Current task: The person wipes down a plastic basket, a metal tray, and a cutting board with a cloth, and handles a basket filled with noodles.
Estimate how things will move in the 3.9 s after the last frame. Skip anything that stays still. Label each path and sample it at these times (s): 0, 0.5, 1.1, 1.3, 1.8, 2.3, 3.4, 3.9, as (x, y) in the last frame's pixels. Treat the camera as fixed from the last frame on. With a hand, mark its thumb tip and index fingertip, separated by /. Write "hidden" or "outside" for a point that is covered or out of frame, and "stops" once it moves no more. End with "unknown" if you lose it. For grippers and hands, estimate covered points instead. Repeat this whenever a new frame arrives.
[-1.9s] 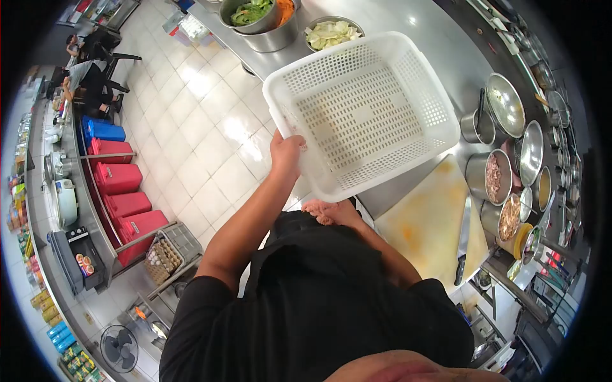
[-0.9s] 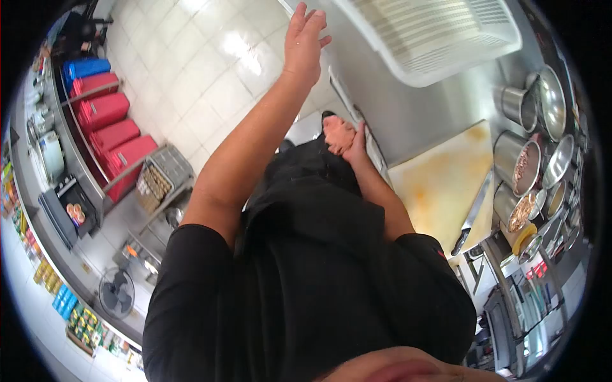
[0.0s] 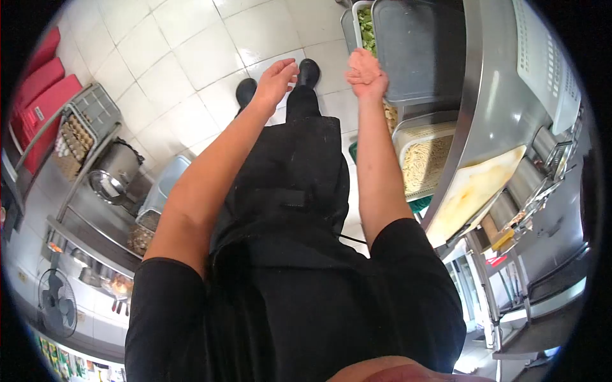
metal tray: (419, 50) (419, 50) (368, 48) (331, 46) (285, 43) (254, 23) (274, 18) (280, 16)
pink cloth: (363, 69) (352, 98) (448, 105) (438, 82) (399, 2) (434, 67) (459, 89) hidden
left hand: (295, 64)/(296, 62) (351, 44)/(339, 37) (315, 54)/(314, 43) (266, 65)/(262, 58) (203, 89)/(203, 79) (189, 84)/(189, 77) (198, 75)/(202, 71) (199, 66)/(206, 63)
right hand: (377, 62)/(362, 51) (366, 90)/(355, 78) (451, 97)/(459, 94) (447, 64)/(456, 63) outside (439, 59)/(433, 57) (464, 67)/(470, 68) (461, 30)/(464, 30)

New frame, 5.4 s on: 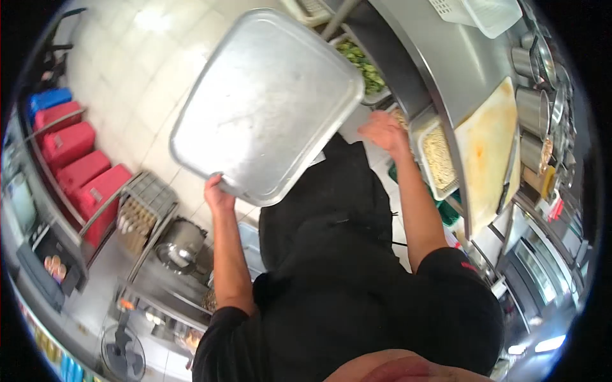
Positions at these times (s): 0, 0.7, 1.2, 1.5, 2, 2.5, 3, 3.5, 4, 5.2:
metal tray: (265, 105) (317, 203) (413, 248) (432, 272) (468, 266) (463, 286) (465, 271) (466, 205) (474, 187) (476, 193)
pink cloth: (380, 129) hidden hidden hidden hidden hidden hidden (486, 252) (486, 131) (464, 154)
left hand: (217, 176)/(219, 167) (228, 221)/(233, 206) (388, 226)/(393, 215) (411, 251)/(415, 236) (380, 245)/(381, 230) (413, 253)/(413, 241) (460, 246)/(457, 240) (429, 162)/(432, 161) (433, 144)/(427, 141) (446, 144)/(432, 144)
right hand: (387, 119)/(373, 116) (393, 194)/(385, 179) (424, 274)/(423, 268) (427, 307)/(429, 301) (456, 282)/(463, 281) (446, 318)/(449, 313) (476, 294)/(475, 283) (472, 262)/(482, 253) (479, 120)/(481, 109) (458, 151)/(455, 137)

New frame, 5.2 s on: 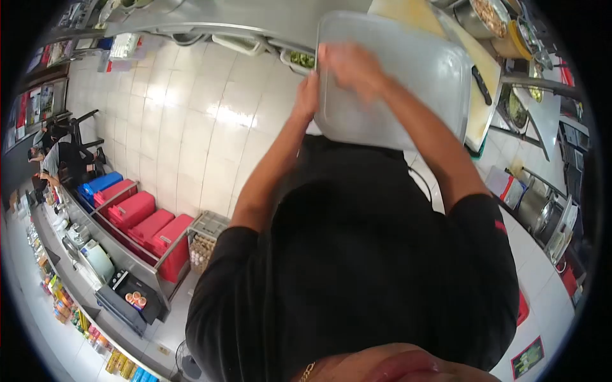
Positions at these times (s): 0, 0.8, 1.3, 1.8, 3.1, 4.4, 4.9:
pink cloth: (346, 65) (422, 97) (421, 90) (403, 89) (462, 110) (354, 118) (470, 129)
left hand: (315, 70)/(325, 77) (312, 68)/(323, 69) (326, 76)/(329, 73) (328, 79)/(332, 71) (320, 86)/(326, 85) (314, 80)/(317, 79) (316, 83)/(319, 80)
right hand: (338, 67)/(327, 61) (411, 96)/(413, 89) (410, 94)/(406, 73) (391, 89)/(388, 77) (453, 104)/(455, 109) (337, 136)/(335, 131) (479, 112)/(476, 112)

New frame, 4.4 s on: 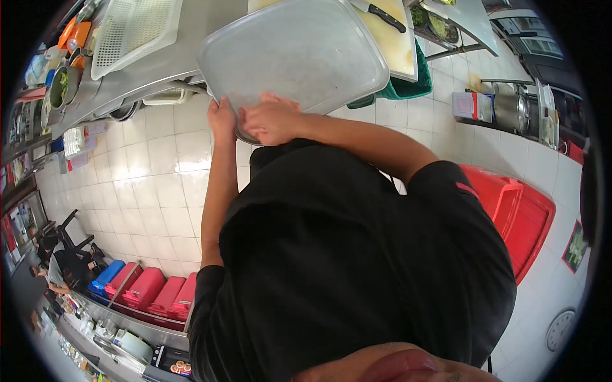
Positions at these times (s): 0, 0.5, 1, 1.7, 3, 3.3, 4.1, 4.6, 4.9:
metal tray: (294, 67) (291, 70) (293, 66) (297, 67) (303, 76) (299, 68) (296, 73) (263, 80) (197, 141)
pink cloth: (270, 110) (388, 60) (391, 75) (364, 110) (401, 112) (435, 116) (309, 14) (408, 80) (342, 33)
left hand: (224, 96)/(228, 94) (226, 98)/(229, 94) (232, 98)/(236, 93) (227, 93)/(229, 90) (236, 103)/(239, 100) (229, 93)/(233, 92) (230, 105)/(233, 105) (201, 127)/(204, 123) (169, 214)/(168, 208)
right hand: (262, 134)/(259, 130) (386, 38)/(385, 41) (381, 73)/(401, 76) (359, 101)/(358, 103) (392, 110)/(398, 116) (422, 110)/(424, 112) (299, 13)/(298, 10) (390, 69)/(397, 73) (337, 27)/(332, 20)

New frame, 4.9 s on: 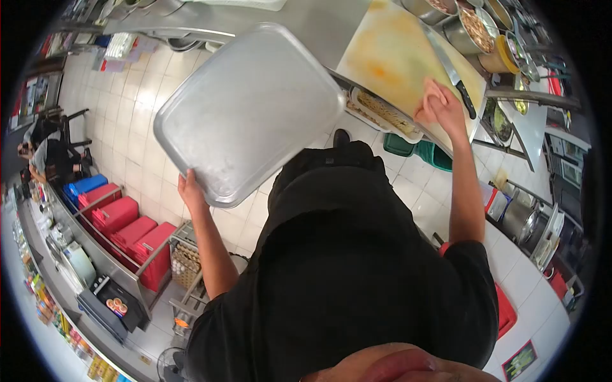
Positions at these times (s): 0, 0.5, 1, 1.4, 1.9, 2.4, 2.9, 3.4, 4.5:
empty white plastic basket: (244, 4) (244, 4) (244, 4) (244, 4) (244, 4) (244, 4) outside (219, 125) (285, 63)
metal tray: (249, 115) (245, 117) (278, 85) (290, 71) (296, 70) (296, 70) (296, 70) (296, 70) hidden
pink cloth: (432, 101) (397, 55) (403, 57) (403, 59) (399, 63) (390, 63) (383, 59) (392, 56) (394, 61)
left hand: (189, 170)/(190, 164) (213, 160)/(216, 159) (261, 107)/(262, 109) (291, 83)/(291, 84) (274, 77)/(270, 77) outside (199, 58)/(195, 52) (201, 182)/(190, 173) (292, 74)/(289, 71)
right hand: (433, 94)/(431, 84) (367, 58)/(369, 43) (366, 57)/(369, 42) (367, 56)/(369, 41) (368, 54)/(368, 39) (370, 55)/(374, 39) stops

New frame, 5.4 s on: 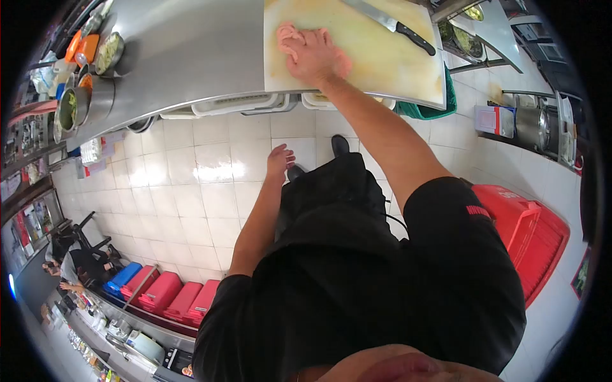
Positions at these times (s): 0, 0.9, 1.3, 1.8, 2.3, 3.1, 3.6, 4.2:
pink cloth: (308, 50) (411, 64) stops
white basket of noodles: (320, 100) hidden hidden hidden hidden (362, 97) (342, 103) (306, 93)
left hand: (287, 151)/(286, 145) (309, 95)/(304, 91) (311, 53)/(304, 55) (304, 53)/(299, 55) (300, 54)/(298, 55) (318, 96)/(322, 105) (304, 131)/(310, 137) (279, 163)/(287, 166)
right hand: (293, 56)/(287, 44) (458, 86)/(461, 83) (413, 78)/(414, 74) (395, 64)/(398, 60) (394, 64)/(396, 60) (404, 89)/(404, 90) (384, 95)/(384, 95) (354, 65)/(351, 62)

